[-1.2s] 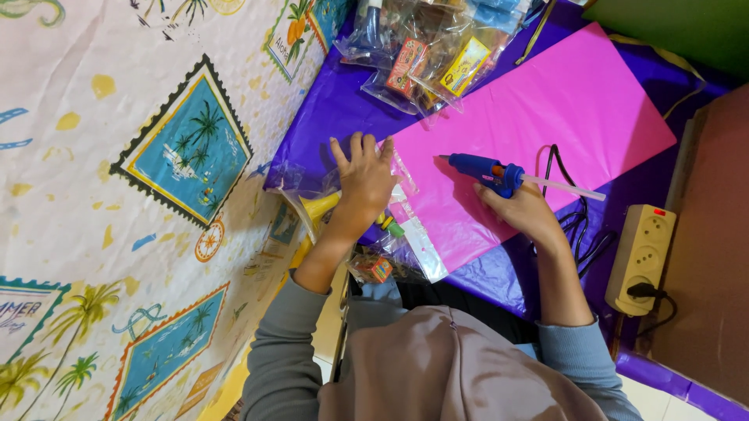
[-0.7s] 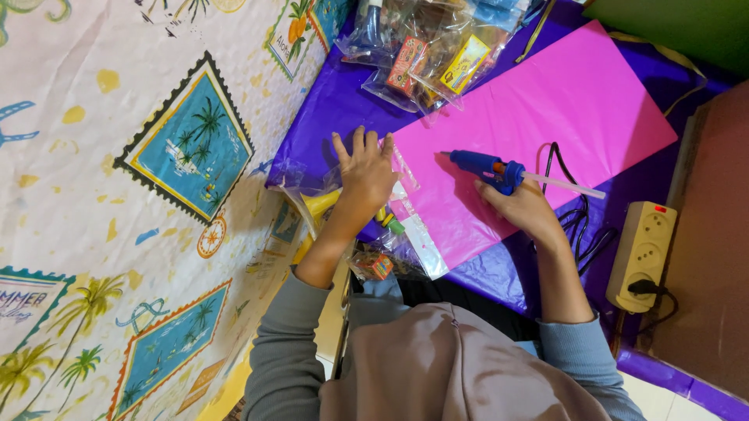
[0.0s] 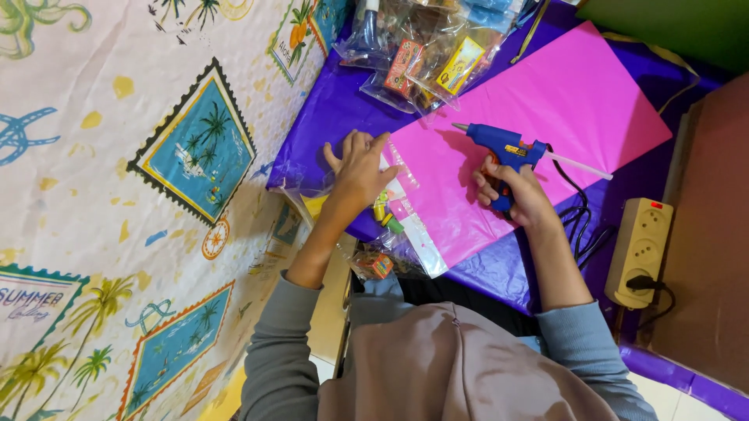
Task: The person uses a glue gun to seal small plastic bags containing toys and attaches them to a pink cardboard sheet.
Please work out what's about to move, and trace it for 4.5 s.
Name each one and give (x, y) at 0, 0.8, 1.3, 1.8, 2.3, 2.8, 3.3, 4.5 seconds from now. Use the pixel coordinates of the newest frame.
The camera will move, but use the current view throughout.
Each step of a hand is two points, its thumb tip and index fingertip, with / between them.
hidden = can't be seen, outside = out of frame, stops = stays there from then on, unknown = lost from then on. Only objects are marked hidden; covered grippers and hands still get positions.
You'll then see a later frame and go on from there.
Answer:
blue hot glue gun: (506, 150) (502, 154) (500, 154) (502, 152) (504, 153) (504, 153) (501, 154) (452, 168)
plastic bag with yellow toy horn: (322, 205) (324, 204) (325, 203) (325, 204) (325, 205) (324, 204) (330, 198) (337, 203)
left hand: (395, 169)/(385, 136) (401, 171)/(389, 142) (402, 171)/(387, 139) (401, 172)/(392, 144) (399, 177)/(394, 153) (396, 177)/(394, 152) (418, 192)/(402, 155) (392, 147)/(388, 149)
right hand: (484, 164)/(484, 166) (480, 168)/(478, 167) (479, 168)/(477, 167) (481, 168)/(479, 166) (482, 168)/(479, 165) (482, 168)/(481, 164) (482, 169)/(479, 169) (428, 184)/(451, 190)

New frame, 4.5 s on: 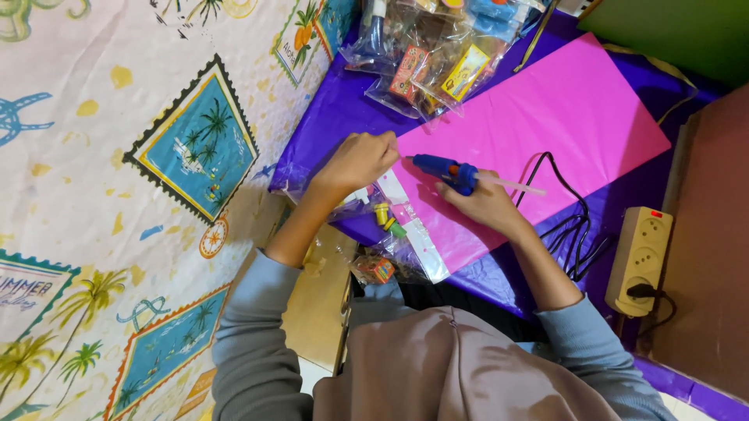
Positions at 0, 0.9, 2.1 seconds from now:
blue hot glue gun: (451, 173) (435, 164) (429, 168)
left hand: (392, 152)/(389, 154) (391, 136)/(384, 146) (390, 135)/(382, 145)
right hand: (426, 188)/(449, 195) (414, 177)/(434, 185) (416, 182)/(431, 186)

